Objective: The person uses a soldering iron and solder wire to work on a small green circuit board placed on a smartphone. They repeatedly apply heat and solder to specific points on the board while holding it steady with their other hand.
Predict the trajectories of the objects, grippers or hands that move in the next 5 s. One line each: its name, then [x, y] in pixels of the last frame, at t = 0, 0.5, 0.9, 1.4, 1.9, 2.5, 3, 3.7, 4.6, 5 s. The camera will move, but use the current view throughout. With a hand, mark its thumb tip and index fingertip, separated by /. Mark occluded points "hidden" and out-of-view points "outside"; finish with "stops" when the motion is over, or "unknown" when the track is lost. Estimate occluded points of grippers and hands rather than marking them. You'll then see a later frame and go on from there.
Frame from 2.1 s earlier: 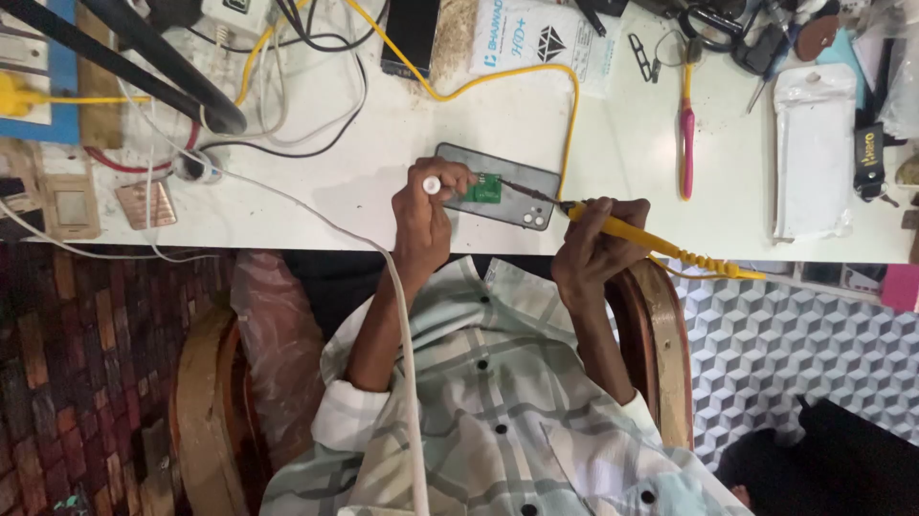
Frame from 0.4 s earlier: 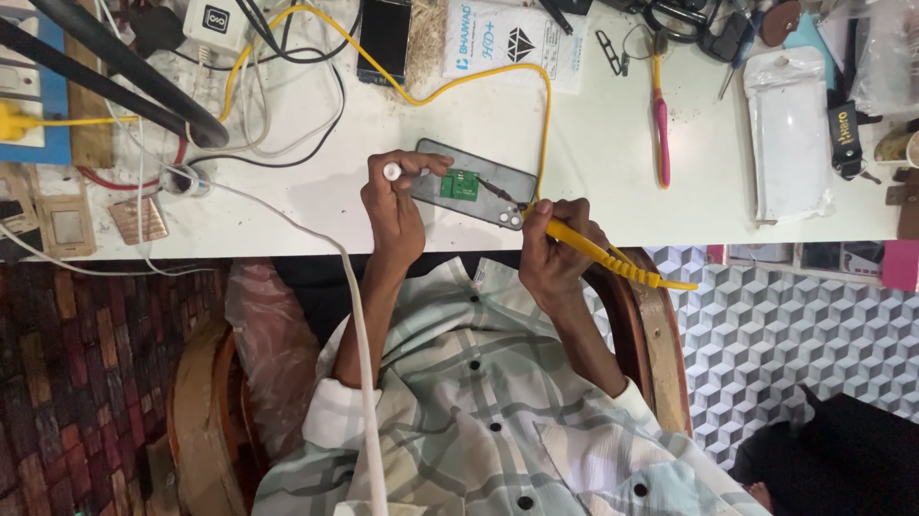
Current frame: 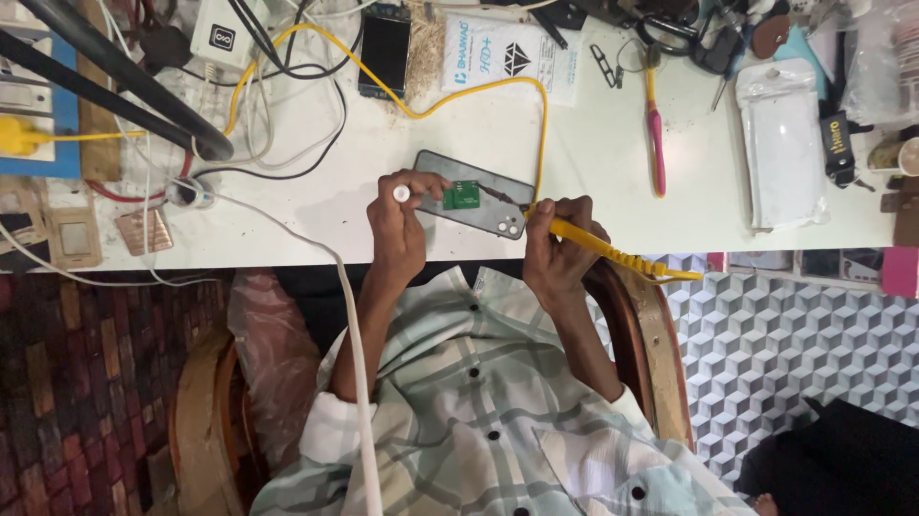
yellow soldering iron: [566, 229] [591, 240] [579, 183] [566, 144] [595, 237] [601, 214] [595, 222] [597, 217] [587, 221] [584, 220]
right hand: [546, 200]/[554, 220] [610, 247]/[601, 231] [568, 183]/[575, 167] [553, 148]/[559, 131] [621, 235]/[597, 220] [623, 208]/[610, 208] [623, 226]/[604, 209] [622, 209]/[596, 213] [603, 210]/[580, 213] [604, 213]/[581, 213]

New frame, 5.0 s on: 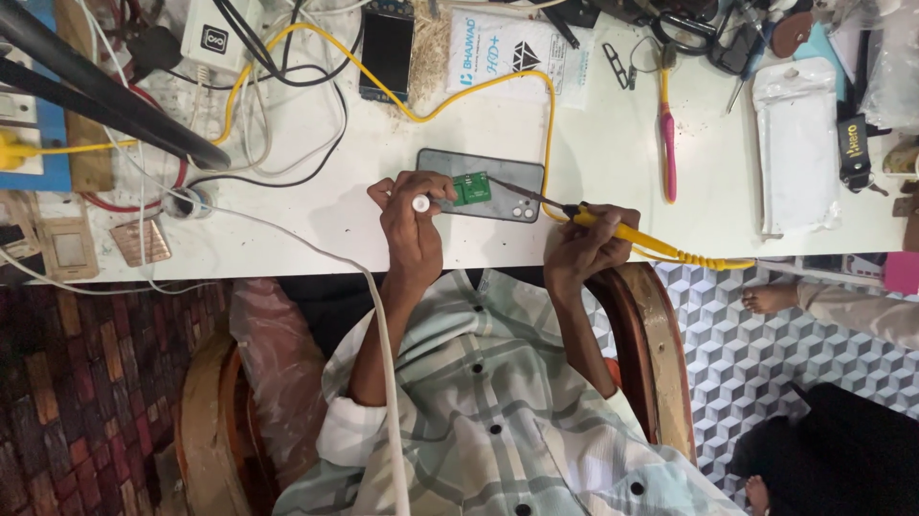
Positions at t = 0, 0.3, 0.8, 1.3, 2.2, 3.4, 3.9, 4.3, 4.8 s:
yellow soldering iron: [597, 222] [599, 226] [598, 223] [581, 223] [604, 235] [595, 235] [592, 234] [593, 222] [558, 200]
white-capped precision screwdriver: [424, 204] [424, 205] [423, 201] [423, 202] [426, 202] [429, 200] [427, 200] [429, 200] [452, 225]
left hand: [426, 196]/[442, 192] [428, 195]/[442, 192] [426, 199]/[438, 190] [426, 195]/[439, 192] [429, 194]/[444, 185] [428, 198]/[446, 185] [432, 196]/[446, 189] [433, 204]/[449, 187] [448, 213]/[463, 206]
right hand: [618, 216]/[593, 215] [617, 217]/[592, 215] [614, 216]/[591, 215] [578, 204]/[570, 208] [620, 223]/[606, 223] [609, 224]/[596, 227] [607, 221]/[594, 225] [600, 202]/[591, 213] [514, 175]/[526, 180]

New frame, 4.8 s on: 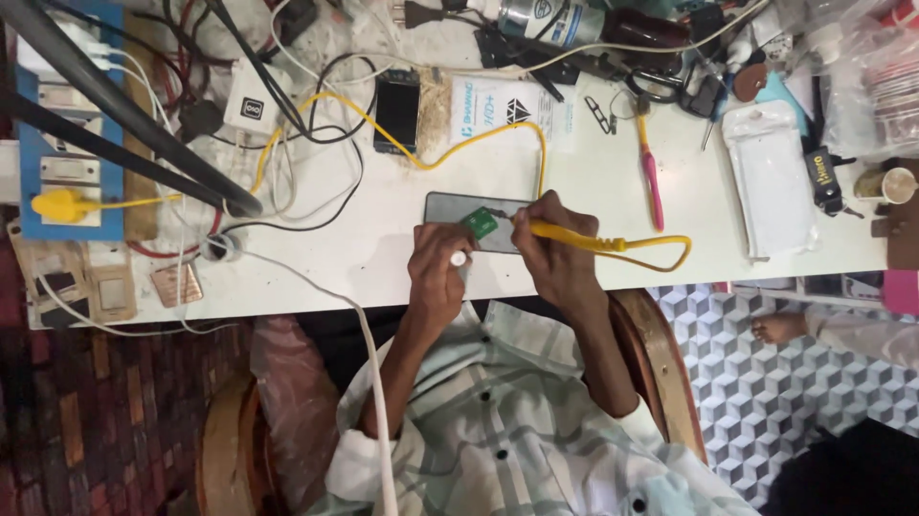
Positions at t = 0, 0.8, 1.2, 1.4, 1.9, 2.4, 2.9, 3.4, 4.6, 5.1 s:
yellow soldering iron: [553, 232] [573, 216] [574, 216] [567, 222] [584, 226] [584, 235] [586, 241] [581, 250] [568, 267] [572, 267]
white-capped precision screwdriver: [459, 258] [443, 246] [437, 250] [441, 257] [413, 246] [414, 260] [457, 255] [442, 210] [430, 213] [433, 210]
left hand: [456, 248]/[469, 242] [446, 241]/[457, 238] [443, 238]/[454, 233] [441, 248]/[448, 246] [443, 245]/[439, 236] [444, 260]/[440, 257] [464, 249]/[468, 242] [442, 208]/[456, 205] [426, 216]/[438, 204] [429, 211]/[439, 202]
right hand: [513, 212]/[524, 216] [540, 198]/[547, 222] [543, 202]/[553, 217] [534, 209]/[544, 220] [560, 210]/[566, 226] [566, 216]/[568, 233] [576, 220]/[573, 239] [565, 229]/[565, 246] [552, 242]/[556, 259] [553, 242]/[557, 257]

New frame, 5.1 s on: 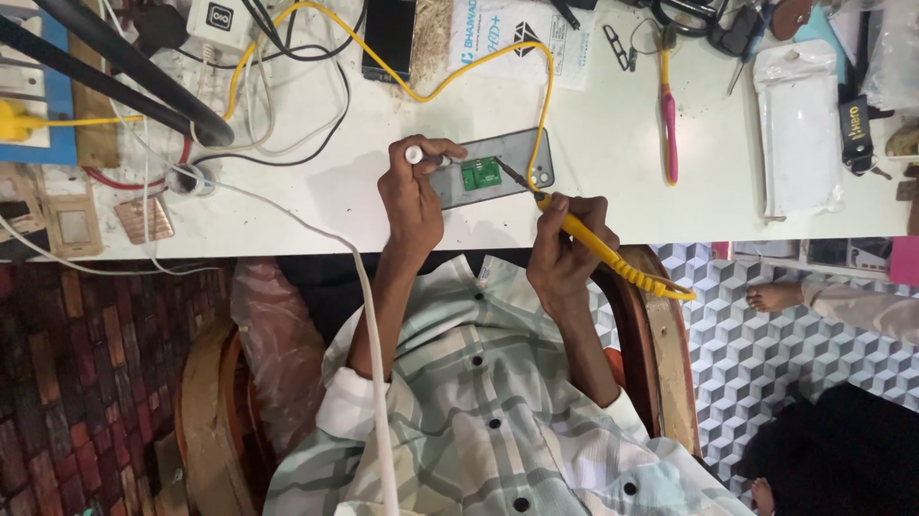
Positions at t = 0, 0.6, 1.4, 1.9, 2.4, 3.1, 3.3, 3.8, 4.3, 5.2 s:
yellow soldering iron: [573, 225] [573, 226] [606, 233] [614, 209] [589, 215] [583, 218] [586, 219] [584, 217] [580, 228] [575, 181]
white-capped precision screwdriver: [424, 156] [424, 160] [427, 167] [429, 168] [427, 168] [427, 170] [426, 170] [428, 172] [436, 176] [435, 175]
left hand: [419, 157]/[431, 146] [417, 162]/[431, 145] [425, 177]/[442, 149] [428, 169]/[447, 157] [428, 166]/[443, 159] [425, 180]/[443, 155] [427, 168]/[444, 160] [428, 172]/[445, 158] [432, 172]/[448, 167] [433, 169]/[451, 170]
right hand: [554, 197]/[558, 214] [557, 196]/[559, 210] [622, 224]/[611, 225] [642, 200]/[614, 206] [606, 205]/[583, 207] [604, 207]/[584, 212] [606, 211]/[585, 214] [604, 205]/[581, 209] [593, 208]/[579, 217] [528, 153]/[537, 168]

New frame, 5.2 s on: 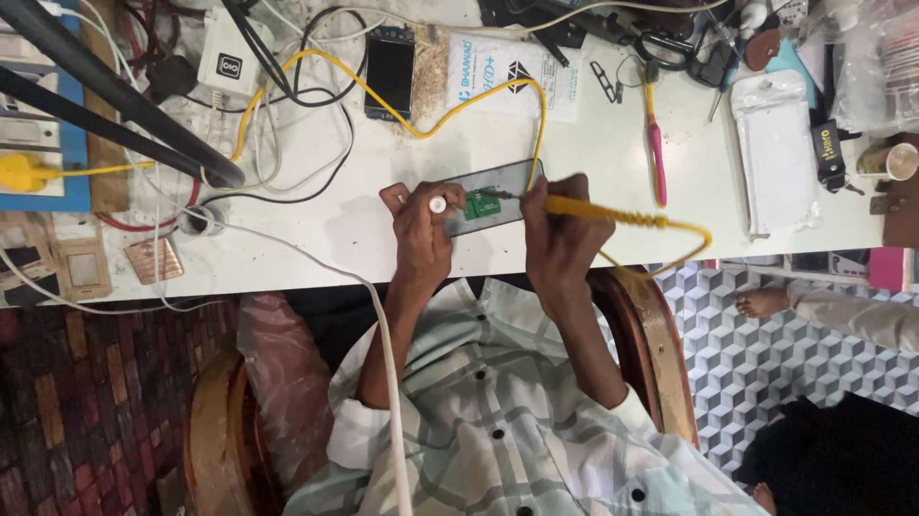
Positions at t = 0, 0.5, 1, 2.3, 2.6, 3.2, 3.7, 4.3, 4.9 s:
yellow soldering iron: [574, 208] [568, 179] [612, 235] [588, 235] [586, 236] [588, 232] [599, 234] stops
right hand: [528, 183]/[537, 196] [510, 179]/[526, 177] [613, 212]/[610, 216] [594, 223]/[588, 228] [587, 224]/[583, 231] [599, 222]/[588, 227] [611, 224]/[601, 226] stops

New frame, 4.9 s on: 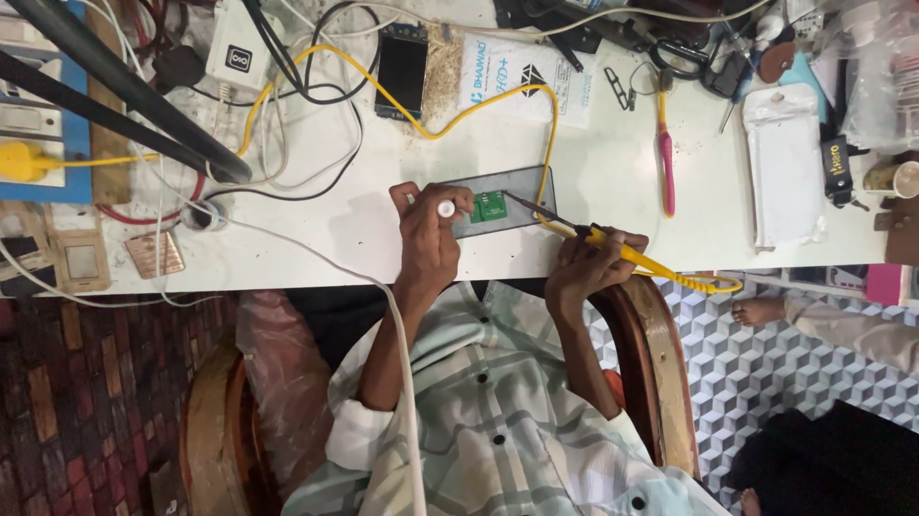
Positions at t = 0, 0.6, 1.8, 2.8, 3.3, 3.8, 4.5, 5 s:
yellow soldering iron: [609, 244] [605, 241] [604, 218] [612, 241] [608, 236] [608, 225] [594, 211] [577, 226]
white-capped precision screwdriver: [448, 208] [450, 207] [442, 204] [456, 226] [458, 229] [460, 227] [450, 227] [440, 224]
left hand: [446, 200]/[463, 204] [449, 199]/[466, 203] [446, 214]/[460, 196] [451, 228]/[468, 209] [454, 226]/[472, 216] [450, 224]/[470, 215] [449, 218]/[462, 215] [447, 214]/[457, 212]
right hand: [623, 232]/[610, 239] [612, 227]/[606, 239] [566, 186]/[573, 204] [621, 232]/[614, 233] [614, 225]/[607, 229] [610, 208]/[602, 220] [557, 180]/[576, 211] [538, 196]/[550, 215]

